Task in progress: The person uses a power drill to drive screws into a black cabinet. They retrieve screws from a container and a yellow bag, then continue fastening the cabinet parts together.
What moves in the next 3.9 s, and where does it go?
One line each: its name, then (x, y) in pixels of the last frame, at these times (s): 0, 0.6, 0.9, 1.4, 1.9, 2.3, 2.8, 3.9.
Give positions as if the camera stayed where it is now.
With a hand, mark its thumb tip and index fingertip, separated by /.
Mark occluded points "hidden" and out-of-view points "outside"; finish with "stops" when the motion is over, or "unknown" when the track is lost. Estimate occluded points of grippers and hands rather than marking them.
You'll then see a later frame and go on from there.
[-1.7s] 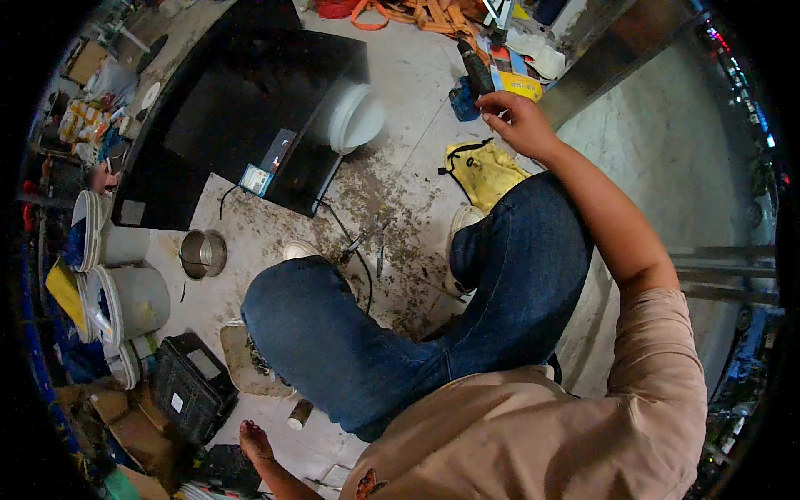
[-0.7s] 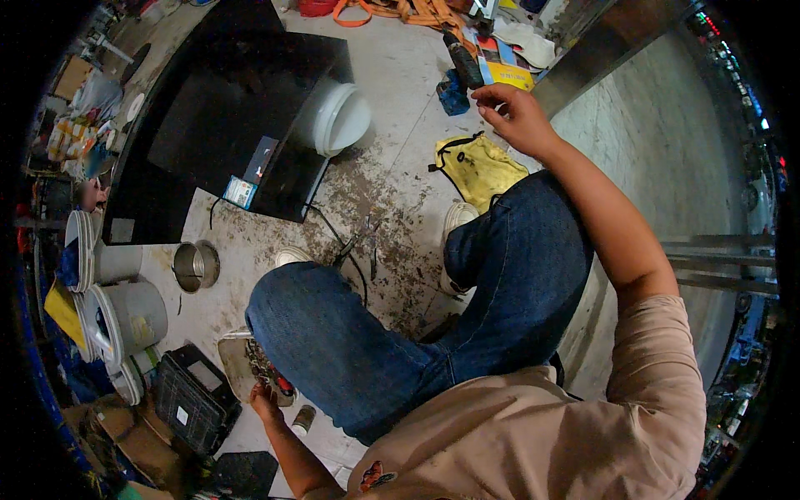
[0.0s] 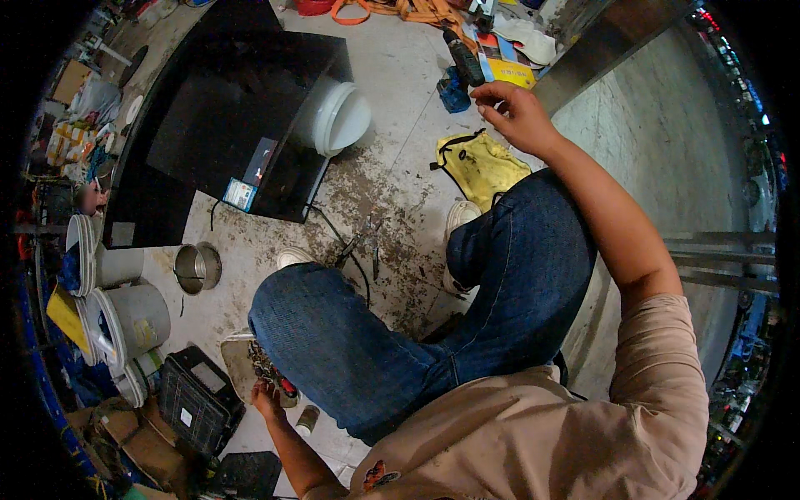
left hand: (260, 380)/(259, 379) (256, 364)/(254, 362) (207, 324)/(203, 315) (281, 282)/(275, 257) (322, 287)/(316, 253) (354, 281)/(348, 253) (355, 278)/(347, 259) (351, 310)/(350, 283)
right hand: (481, 109)/(474, 96) (481, 109)/(474, 97) (473, 118)/(466, 107) (472, 112)/(464, 103) (471, 114)/(464, 104) (473, 114)/(465, 107) (469, 116)/(463, 110) (455, 116)/(447, 109)

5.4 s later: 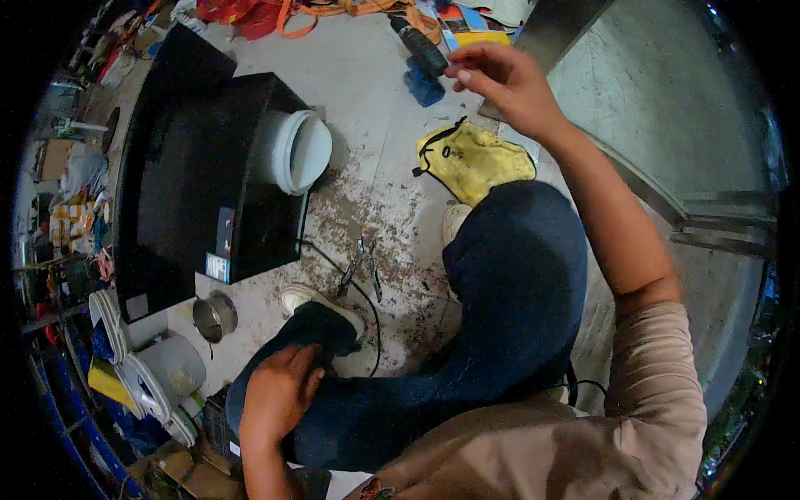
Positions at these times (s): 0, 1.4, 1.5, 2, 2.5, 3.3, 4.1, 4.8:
bunch of small screws: (456, 154) (456, 154) (456, 154) (456, 154) (456, 154) (462, 157) (479, 154) (468, 153)
left hand: (317, 375)/(315, 353) (292, 341)/(293, 323) (292, 341)/(293, 323) (291, 344)/(291, 326) (288, 339)/(293, 320) (291, 334)/(294, 321) (290, 333)/(294, 322) (286, 337)/(288, 322)
right hand: (459, 83)/(450, 67) (464, 207)/(462, 190) (462, 209)/(460, 192) (469, 193)/(469, 182) (470, 181)/(473, 175) (465, 169)/(464, 162) (482, 161)/(479, 159) (468, 164)/(472, 155)

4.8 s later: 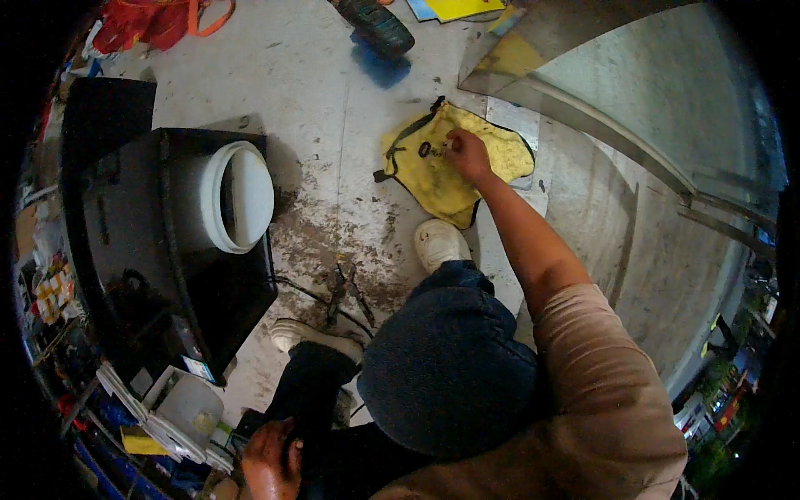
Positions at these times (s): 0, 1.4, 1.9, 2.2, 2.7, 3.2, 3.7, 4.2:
right hand: (448, 151)/(451, 140) (446, 154)/(446, 146) (446, 150)/(441, 143) (457, 134)/(450, 132) (438, 152)/(443, 148) (452, 139)/(450, 142) (435, 152)/(436, 146) (459, 140)/(455, 139)

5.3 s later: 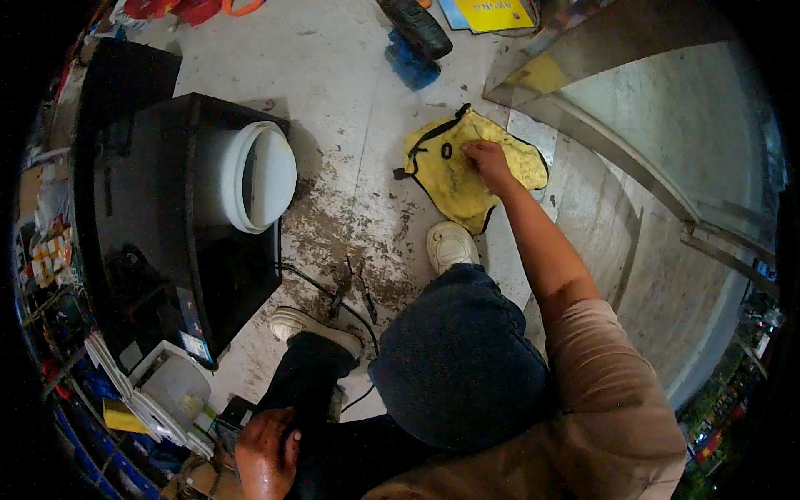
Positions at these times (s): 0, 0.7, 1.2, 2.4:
yellow cloth bag with black trim: (472, 164) (474, 159) (426, 153) (266, 488)
left hand: (286, 438)/(287, 418) (307, 442)/(295, 423) (312, 454)/(300, 443) (274, 498)/(258, 496)
right hand: (467, 147)/(462, 151) (456, 148)/(471, 144) (464, 130)/(466, 137) (258, 491)/(262, 488)

